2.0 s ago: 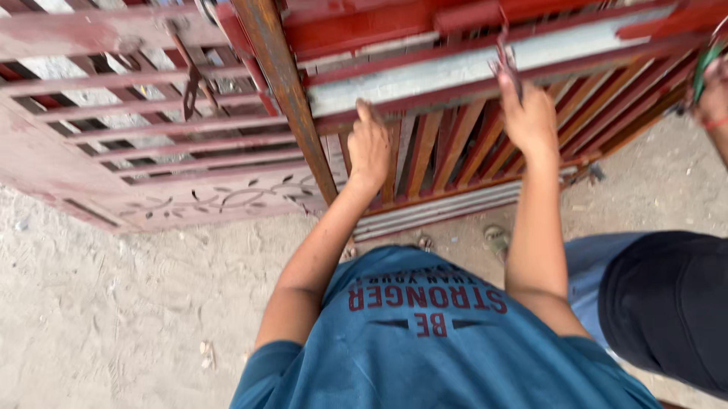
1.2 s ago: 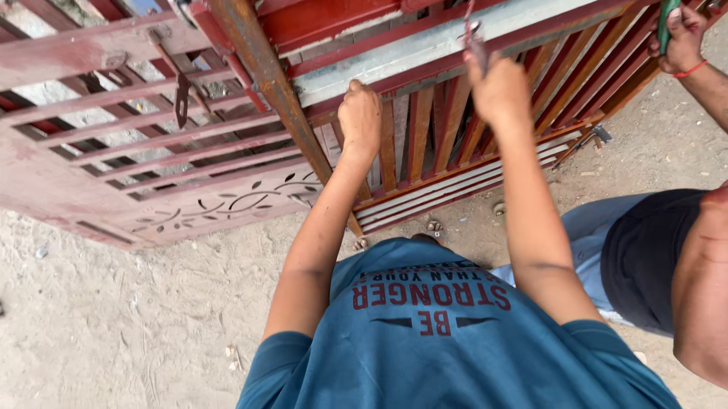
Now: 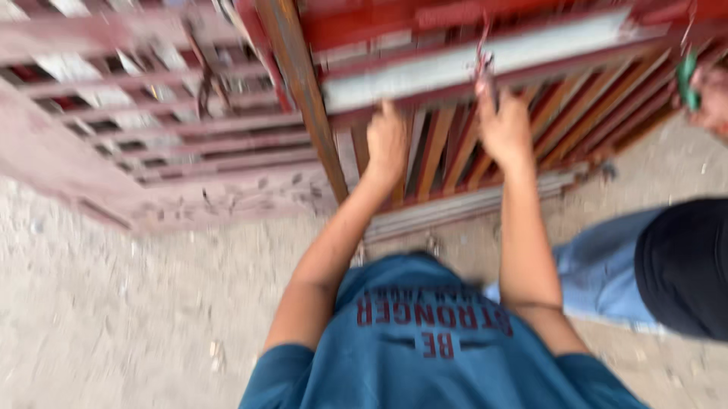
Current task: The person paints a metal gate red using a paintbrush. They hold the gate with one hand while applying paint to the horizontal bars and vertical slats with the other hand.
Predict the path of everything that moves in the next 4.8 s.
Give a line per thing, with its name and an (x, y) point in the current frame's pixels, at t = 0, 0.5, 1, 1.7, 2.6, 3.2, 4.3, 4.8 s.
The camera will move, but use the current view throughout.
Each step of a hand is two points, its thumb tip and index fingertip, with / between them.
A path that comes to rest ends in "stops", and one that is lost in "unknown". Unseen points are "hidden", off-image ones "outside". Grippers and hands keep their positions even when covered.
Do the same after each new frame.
small red paint roller with purplish-grey handle: (482, 61) (445, 71) (429, 82) (432, 76) (392, 84) (392, 70) (476, 109) (581, 138)
left hand: (388, 120)/(383, 106) (388, 118)/(379, 96) (391, 124)/(382, 100) (392, 126)/(384, 103) (395, 120)/(391, 97) (394, 120)/(387, 94) (377, 124)/(372, 104) (429, 131)/(412, 104)
right hand: (476, 83)/(484, 90) (445, 92)/(455, 114) (432, 99)/(443, 119) (427, 106)/(433, 125) (392, 113)/(404, 122) (390, 102)/(403, 112) (487, 135)/(470, 153) (578, 162)/(566, 154)

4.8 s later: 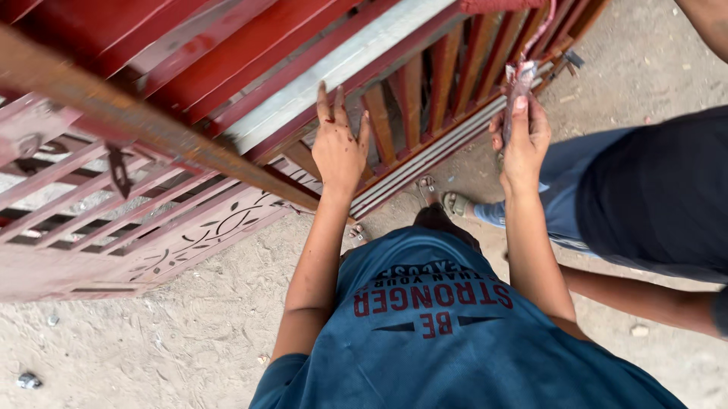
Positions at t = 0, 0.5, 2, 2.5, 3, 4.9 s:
small red paint roller with purplish-grey handle: (521, 68) (522, 57) outside outside outside outside
left hand: (364, 115)/(335, 92) (356, 108)/(326, 85) (336, 104)/(315, 119) (333, 96)/(315, 123) (335, 97)/(315, 116) (332, 91)/(312, 113)
right hand: (524, 98)/(512, 88) (538, 82)/(505, 83) outside outside outside outside

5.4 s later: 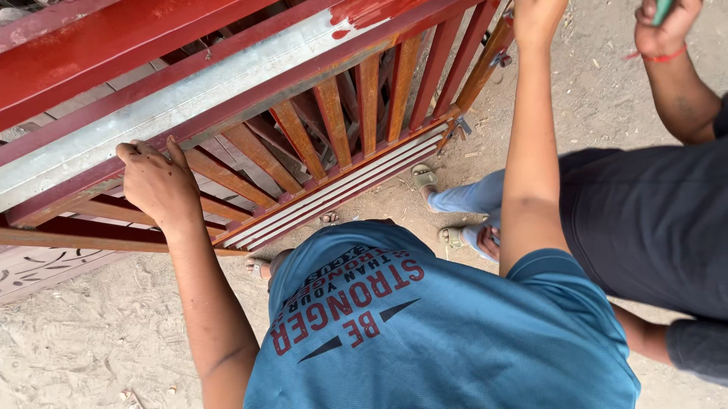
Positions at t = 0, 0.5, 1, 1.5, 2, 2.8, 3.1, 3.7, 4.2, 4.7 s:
small red paint roller with purplish-grey handle: outside outside outside outside (415, 97) (509, 113) (547, 81) outside outside outside
left hand: (170, 139)/(142, 158) (174, 138)/(140, 151) (175, 139)/(139, 152) (173, 138)/(135, 152) (168, 142)/(130, 153) (185, 157)/(143, 149) (212, 156)/(149, 142) (262, 142)/(213, 133) (219, 126)/(204, 157) (229, 118)/(217, 154)

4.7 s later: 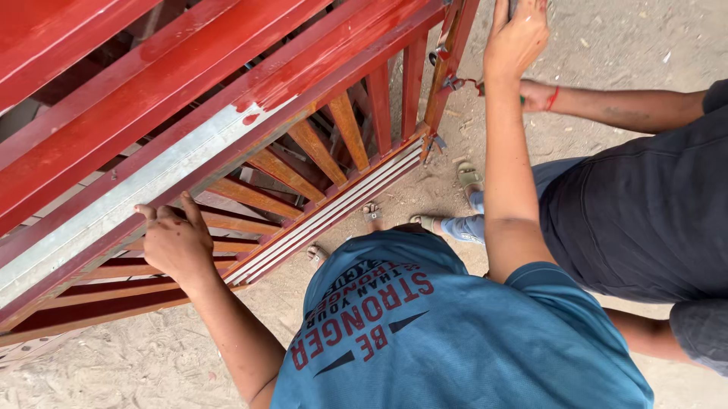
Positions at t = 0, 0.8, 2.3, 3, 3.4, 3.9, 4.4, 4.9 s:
small red paint roller with purplish-grey handle: (513, 6) outside outside outside outside outside outside outside
left hand: (181, 192)/(177, 225) (188, 187)/(165, 213) (163, 197)/(136, 203) (168, 203)/(141, 198) (265, 173)/(235, 145) (307, 157)/(276, 124) (317, 158)/(285, 129) (307, 149)/(273, 127)
right hand: outside (482, 11)/outside (439, 1)/outside (448, 4)/outside (459, 2)/outside (470, 7)/outside (465, 21)/outside (462, 20)/outside

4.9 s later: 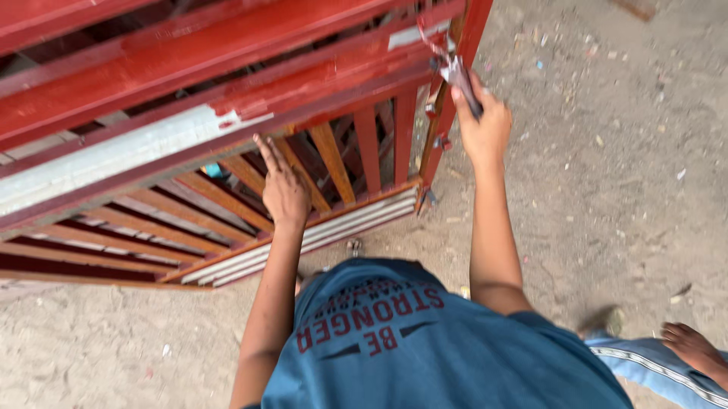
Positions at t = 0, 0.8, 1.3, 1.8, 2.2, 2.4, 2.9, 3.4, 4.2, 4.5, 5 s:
small red paint roller with purplish-grey handle: (449, 64) (400, 87) (403, 98) (425, 89) (435, 82) (427, 84) (437, 90) (446, 96) (386, 104) (382, 97) (366, 120)
left hand: (291, 168)/(264, 141) (276, 165)/(256, 130) (269, 161)/(256, 130) (271, 159)/(255, 128) (273, 161)/(257, 129) (271, 159)/(257, 128) (272, 161)/(259, 127) (278, 157)/(263, 125) (278, 160)/(265, 123) (279, 172)/(263, 132) (242, 185)/(219, 153)
right hand: (453, 87)/(469, 68) (403, 115)/(418, 92) (403, 114)/(420, 94) (423, 111)/(439, 92) (428, 105)/(442, 89) (429, 105)/(445, 88) (439, 105)/(456, 89) (449, 112)/(463, 96) (389, 120)/(403, 98) (387, 124)/(401, 105) (367, 132)/(382, 114)

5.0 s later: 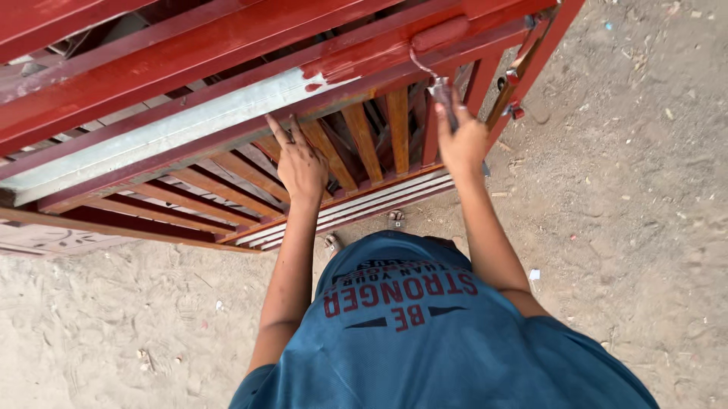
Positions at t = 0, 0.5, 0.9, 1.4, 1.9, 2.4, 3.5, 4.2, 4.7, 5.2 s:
small red paint roller with purplish-grey handle: (439, 85) (435, 77) (420, 78) (393, 86) (373, 105) (388, 117) (432, 98) (423, 95) (414, 100) (440, 81)
left hand: (306, 151)/(286, 118) (296, 135)/(287, 120) (298, 126)/(291, 110) (302, 123)/(298, 115) (310, 137)/(302, 110) (312, 146)/(301, 111) (314, 159)/(297, 123) (314, 150)/(296, 127) (316, 145)/(299, 122) (319, 142)/(304, 114)
right hand: (440, 98)/(456, 79) (431, 106)/(443, 87) (417, 108)/(431, 84) (404, 108)/(418, 89) (379, 126)/(396, 100) (395, 138)/(407, 115) (434, 112)/(431, 121) (424, 113)/(423, 117) (414, 114)/(422, 125) (440, 96)/(444, 111)

